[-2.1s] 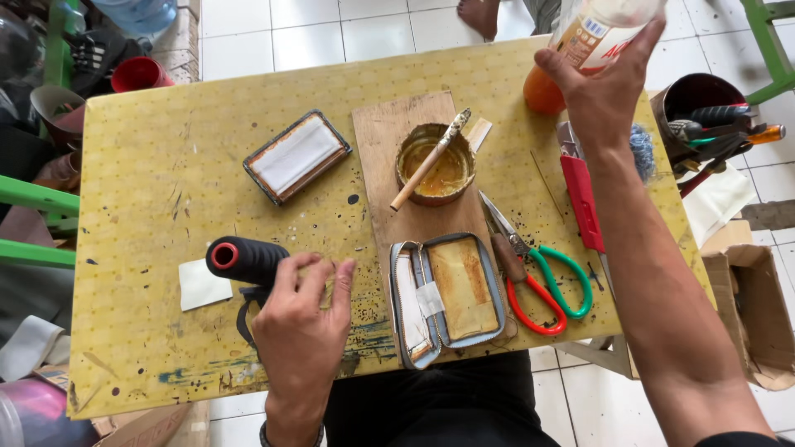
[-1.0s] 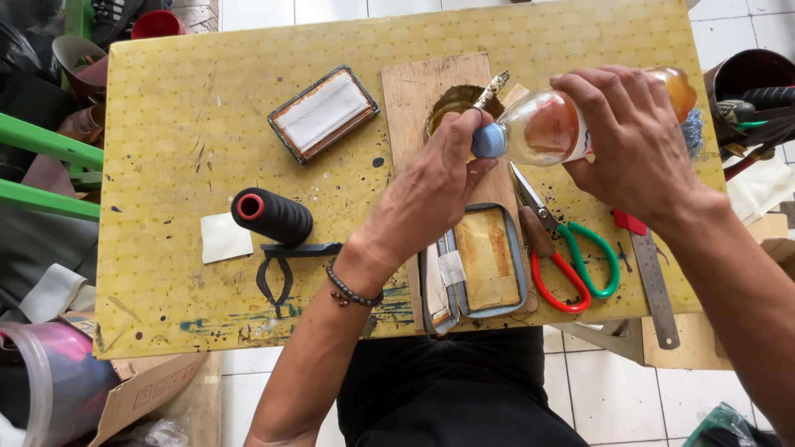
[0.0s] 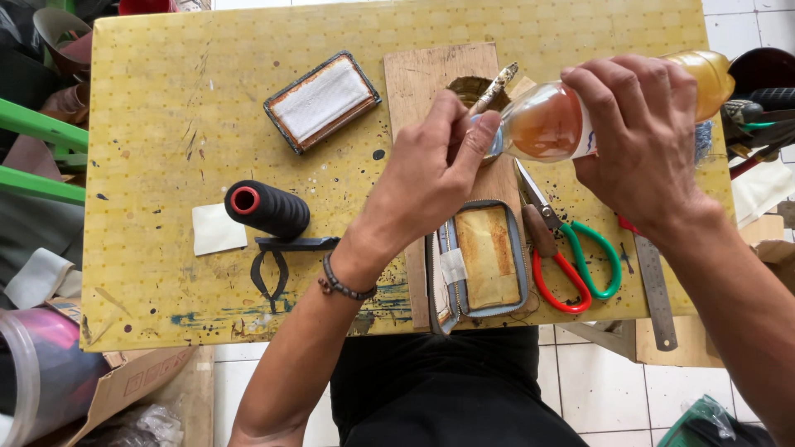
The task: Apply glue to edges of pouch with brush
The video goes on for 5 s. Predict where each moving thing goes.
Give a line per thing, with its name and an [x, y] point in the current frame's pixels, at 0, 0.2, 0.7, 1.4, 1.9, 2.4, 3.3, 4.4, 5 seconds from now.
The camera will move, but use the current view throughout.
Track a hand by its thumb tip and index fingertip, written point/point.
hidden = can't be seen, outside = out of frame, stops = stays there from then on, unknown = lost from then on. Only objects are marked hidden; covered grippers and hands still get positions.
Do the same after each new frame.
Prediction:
plastic bottle of amber glue: [596, 114] [598, 118] [632, 102] [616, 98] [611, 97] [614, 95] [594, 111] [608, 105] [615, 46]
light blue bottle cap: [478, 132] [484, 135] [375, 127] [377, 177] [383, 175] [411, 161] [505, 113] [528, 98] hidden
left hand: [496, 122]/[467, 146] [503, 144]/[469, 134] [395, 141]/[378, 126] [395, 195]/[378, 162] [397, 187]/[381, 163] [426, 178]/[409, 146] [519, 134]/[504, 101] [478, 120]/[481, 98] [368, 226]/[352, 226]
right hand: [590, 122]/[573, 72] [584, 129]/[573, 77] [623, 120]/[610, 61] [624, 108]/[598, 59] [623, 102]/[598, 57] [595, 114]/[612, 51] [580, 132]/[593, 64] [599, 142]/[598, 67] [625, 29]/[650, 2]

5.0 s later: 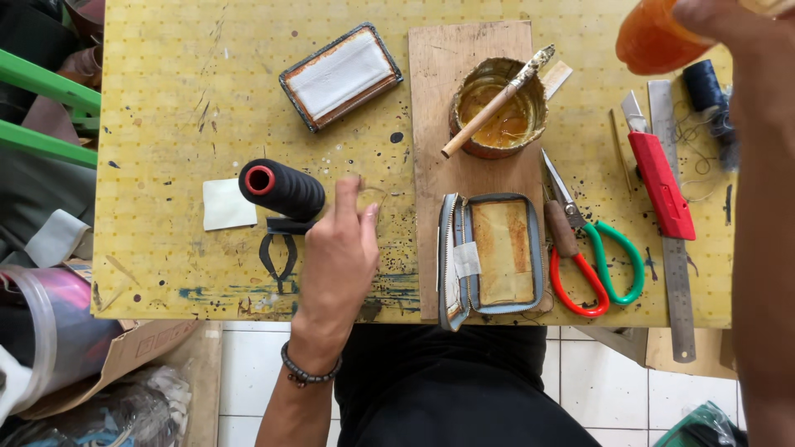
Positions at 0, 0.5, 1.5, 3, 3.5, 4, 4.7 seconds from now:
plastic bottle of amber glue: [671, 27] [674, 17] outside stops
wooden-handled glue brush: [498, 102] [498, 102] [519, 78] [344, 209] [352, 117] [652, 85] [609, 113]
open grey zippered pouch: [489, 257] [489, 257] [489, 257] [489, 257] [489, 257] [483, 252] [465, 264]
left hand: [382, 209]/[365, 208] [394, 209]/[374, 223] [457, 157]/[432, 110] [337, 238]/[333, 223] [351, 244]/[332, 245] [454, 198]/[467, 182] [446, 220]/[457, 181]

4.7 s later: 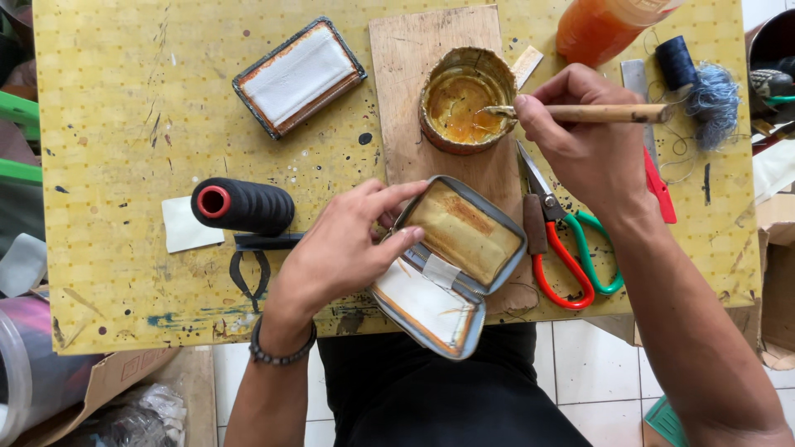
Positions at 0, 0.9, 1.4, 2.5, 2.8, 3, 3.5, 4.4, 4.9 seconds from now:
wooden-handled glue brush: [578, 113] [594, 136] [586, 156] [576, 198] [576, 203] [590, 191] [604, 174] [551, 251] [501, 250]
open grey zippered pouch: [445, 267] [442, 273] [452, 265] [442, 229] [447, 230] [448, 234] [471, 230] [448, 243] [449, 244]
left hand: [420, 226]/[429, 183] [398, 221]/[417, 204] [447, 189]/[452, 170] [398, 155]/[400, 160] [395, 158]/[399, 166] [395, 161]/[403, 165] [407, 199]/[417, 182] [391, 204]/[406, 193] [393, 204]/[410, 191]
right hand: [517, 97]/[529, 113] [563, 126]/[542, 127] [578, 146]/[557, 131] [522, 199]/[551, 163] [529, 188]/[551, 168] [535, 196]/[569, 163] [562, 182]/[598, 145] [517, 231]/[522, 204] [466, 237]/[466, 225]

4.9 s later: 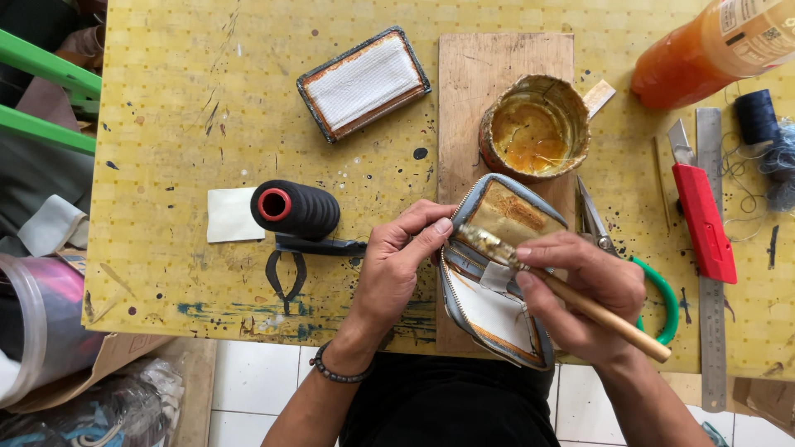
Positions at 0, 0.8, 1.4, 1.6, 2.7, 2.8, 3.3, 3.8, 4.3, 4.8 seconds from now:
wooden-handled glue brush: [562, 291] [585, 274] [580, 286] [586, 286] [598, 288] [594, 290] [645, 178] [685, 183] [644, 317] [643, 273]
open grey zippered pouch: [499, 273] [500, 277] [501, 278] [502, 278] [502, 286] [500, 288] [484, 301] [475, 296] [479, 297] [483, 297]
left hand: [448, 225]/[467, 213] [445, 229]/[470, 209] [448, 230]/[472, 208] [448, 230]/[470, 207] [448, 243]/[475, 218] [446, 245]/[473, 220] [445, 234]/[459, 238] [420, 238]/[413, 250] [433, 234]/[416, 252] [437, 236]/[426, 248]
right hand: [523, 271]/[525, 258] [543, 258]/[548, 243] [537, 267]/[540, 254] [538, 271]/[539, 258] [553, 265]/[559, 251] [549, 267]/[556, 253] [595, 157]/[592, 158] [644, 174]/[632, 165] [639, 312]/[614, 295] [607, 255]/[596, 246]

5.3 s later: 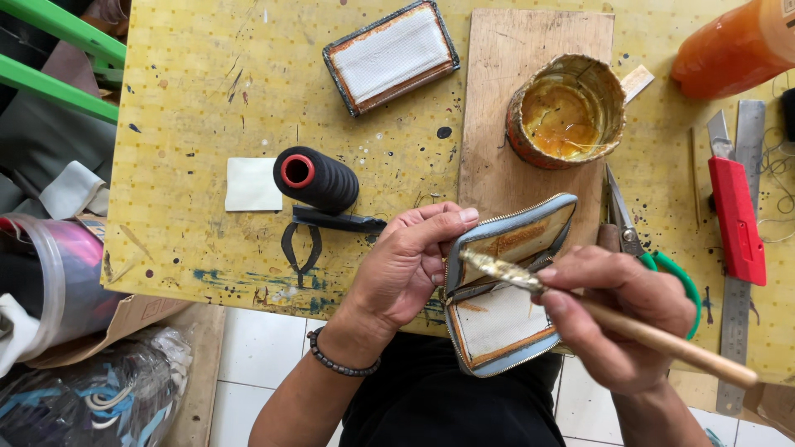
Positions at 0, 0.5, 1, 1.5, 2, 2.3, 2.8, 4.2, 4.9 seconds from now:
wooden-handled glue brush: [605, 315] [599, 319] [595, 332] [568, 350] [687, 284] [674, 157] [729, 172] [548, 312] [673, 240]
open grey zippered pouch: [506, 284] [503, 283] [504, 284] [504, 281] [492, 270] [486, 267] [486, 270] [474, 271] [488, 270]
left hand: [473, 213]/[461, 230] [470, 212]/[462, 230] [468, 216]/[458, 230] [469, 219]/[458, 233] [431, 221]/[428, 232] [410, 215]/[423, 233] [451, 215]/[449, 231] [441, 221]/[441, 233] [442, 218]/[444, 226]
right hand: [549, 292]/[549, 272] [532, 292]/[535, 285] [543, 297]/[555, 281] [525, 304]/[536, 300] [642, 235]/[652, 234] [626, 126]/[630, 140] [712, 157]/[692, 144] [510, 286]/[513, 277] [631, 200]/[629, 200]

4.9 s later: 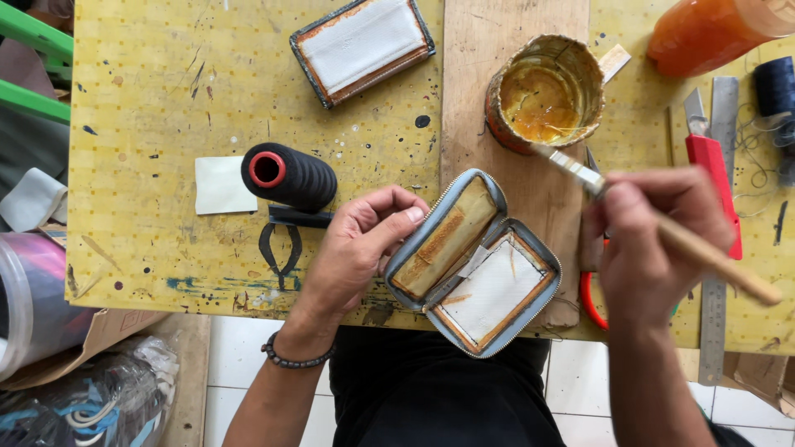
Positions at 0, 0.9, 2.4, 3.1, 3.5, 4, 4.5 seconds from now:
wooden-handled glue brush: [656, 223] [674, 168] [565, 251] [587, 250] [683, 189] [690, 123] [597, 307]
open grey zippered pouch: [473, 263] [466, 258] [459, 259] [464, 257] [466, 257] [470, 245] [462, 262]
left hand: [423, 212]/[426, 221] [430, 192]/[432, 207] [440, 183]/[449, 195] [438, 185]/[447, 194] [439, 160]/[443, 184] [449, 176]/[449, 198] [406, 219]/[413, 236]
right hand: [613, 184]/[611, 185] [658, 145]/[650, 141] [529, 235]/[526, 223] [548, 220]/[545, 213] [632, 145]/[625, 154] [665, 98]/[658, 116] [579, 297]/[564, 272]

